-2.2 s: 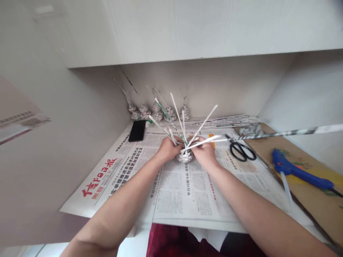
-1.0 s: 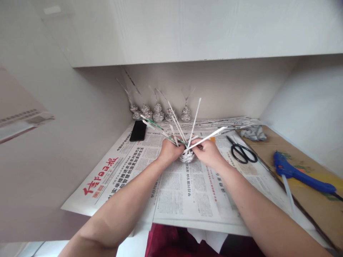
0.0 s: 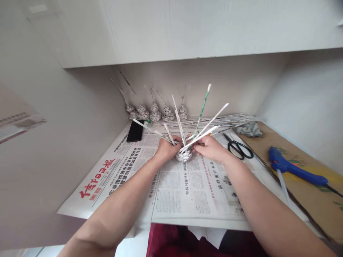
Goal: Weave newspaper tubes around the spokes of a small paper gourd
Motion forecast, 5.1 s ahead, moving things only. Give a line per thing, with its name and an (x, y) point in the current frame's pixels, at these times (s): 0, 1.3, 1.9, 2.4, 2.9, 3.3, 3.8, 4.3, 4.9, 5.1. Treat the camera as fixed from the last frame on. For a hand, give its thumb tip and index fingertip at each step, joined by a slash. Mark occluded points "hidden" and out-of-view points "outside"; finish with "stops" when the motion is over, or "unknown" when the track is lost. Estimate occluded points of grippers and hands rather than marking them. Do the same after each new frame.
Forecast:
woven paper gourd with spokes: (184, 154) (185, 154) (185, 156) (187, 157) stops
left hand: (180, 145)/(183, 143) (181, 145)/(183, 143) (182, 146)/(185, 146) (185, 147)/(187, 148) (189, 150)/(195, 152) (186, 150)/(191, 153) (185, 148)/(186, 145) (186, 150)/(187, 152) stops
right hand: (192, 148)/(187, 145) (190, 142)/(188, 140) (191, 137)/(190, 139) (189, 140)/(191, 141) (193, 140)/(195, 146) (193, 142)/(190, 144) (192, 143)/(187, 141) (187, 148)/(180, 151) (187, 142)/(190, 145) (190, 145)/(191, 146)

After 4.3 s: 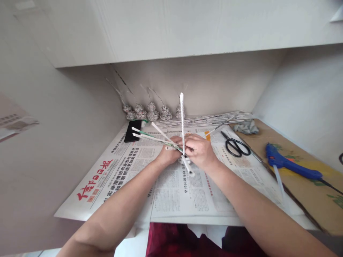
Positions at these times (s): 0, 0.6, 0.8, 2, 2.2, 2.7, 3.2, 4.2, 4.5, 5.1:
left hand: (184, 149)/(185, 151) (183, 148)/(185, 149) (182, 147)/(185, 149) (182, 146)/(185, 142) (180, 146)/(184, 142) (180, 146)/(183, 143) (182, 147)/(186, 145) (182, 147)/(188, 146) (184, 147)/(189, 147) (184, 152)/(192, 154)
right hand: (186, 147)/(179, 150) (185, 141)/(188, 144) (188, 143)/(189, 145) (186, 146)/(185, 143) (190, 140)/(189, 138) (192, 138)/(191, 137) (195, 127)/(198, 130) (186, 137)/(190, 138) (190, 135)/(191, 137) (190, 135)/(191, 137)

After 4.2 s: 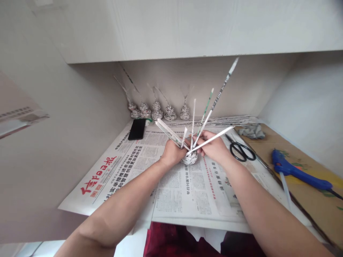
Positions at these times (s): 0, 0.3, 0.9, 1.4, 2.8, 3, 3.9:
left hand: (186, 148)/(192, 147) (187, 148)/(194, 148) (188, 153)/(196, 155) (189, 153)/(195, 155) (193, 154)/(194, 151) (192, 153)/(193, 149) (185, 146)/(189, 145)
right hand: (191, 138)/(194, 139) (194, 136)/(195, 138) (195, 136)/(196, 139) (195, 137)/(196, 137) (189, 142)/(189, 147) (191, 139)/(189, 140) (192, 144)/(195, 143)

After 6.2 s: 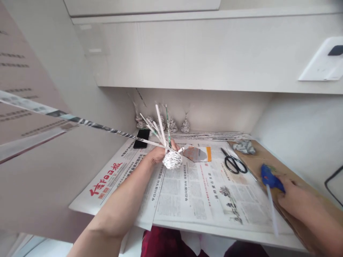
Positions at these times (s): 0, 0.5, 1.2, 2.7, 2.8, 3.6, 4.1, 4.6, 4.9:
woven paper gourd with spokes: (172, 159) (175, 166) (178, 171) (179, 173) (179, 173) (179, 174) (179, 174) (178, 171) (178, 171)
blue hot glue gun: (271, 179) (253, 172) (230, 174) (222, 178) (222, 178) (220, 176) (221, 179) (232, 176) (228, 178)
left hand: (177, 155)/(173, 150) (181, 161)/(178, 157) (186, 167)/(182, 162) (186, 169)/(183, 166) (186, 169)/(183, 165) (186, 170)/(185, 166) (185, 171)/(185, 166) (185, 166)/(184, 162) (185, 166)/(184, 163)
right hand: (282, 189)/(273, 179) (250, 181)/(244, 183) (227, 184)/(223, 186) (225, 189)/(223, 188) (224, 189)/(223, 190) (223, 186)/(228, 194) (226, 186)/(224, 181) (236, 190)/(235, 192) (232, 191)/(234, 198)

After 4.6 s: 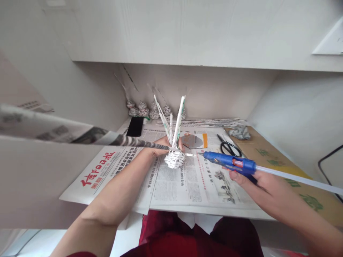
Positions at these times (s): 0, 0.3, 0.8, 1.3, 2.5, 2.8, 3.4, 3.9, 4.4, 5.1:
woven paper gourd with spokes: (174, 158) (175, 159) (173, 152) (164, 128) (151, 120) (151, 121) (154, 122) (156, 128) (161, 134) (161, 136)
blue hot glue gun: (232, 163) (228, 165) (249, 160) (273, 159) (246, 144) stops
rolled newspaper tube: hidden hidden hidden hidden hidden hidden (200, 117) (226, 92) (231, 98) (227, 97)
left hand: (181, 153)/(180, 150) (182, 153)/(180, 150) (179, 147)/(176, 143) (163, 123)/(159, 121) (146, 116)/(143, 116) (146, 117)/(144, 117) (149, 119)/(147, 117) (156, 123)/(155, 122) (163, 128)/(160, 127) (165, 129)/(161, 129)
right hand: (233, 175)/(231, 177) (229, 176)/(230, 182) (249, 167)/(245, 158) (281, 169)/(272, 158) (175, 125)/(175, 126) (171, 124)/(171, 124) (163, 112)/(161, 112) (174, 110)/(172, 110) (184, 117)/(179, 118) (185, 120)/(179, 124)

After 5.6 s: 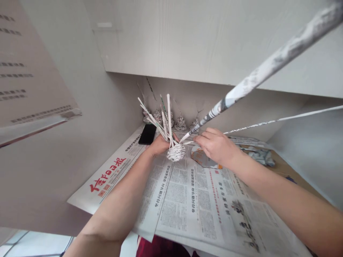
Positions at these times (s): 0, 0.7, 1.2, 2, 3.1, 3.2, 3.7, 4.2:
woven paper gourd with spokes: (176, 151) (177, 154) (179, 157) (180, 164) stops
rolled newspaper tube: (256, 125) (253, 134) (250, 152) (256, 156) (261, 162) (260, 162) (253, 164) (253, 163)
left hand: (179, 146)/(178, 143) (181, 148)/(180, 145) (180, 151)/(183, 148) (183, 157)/(187, 155) stops
right hand: (201, 141)/(195, 143) (200, 147)/(192, 145) (198, 150)/(191, 149) (193, 158)/(191, 161) (192, 159)/(193, 160) (193, 159)/(193, 160) stops

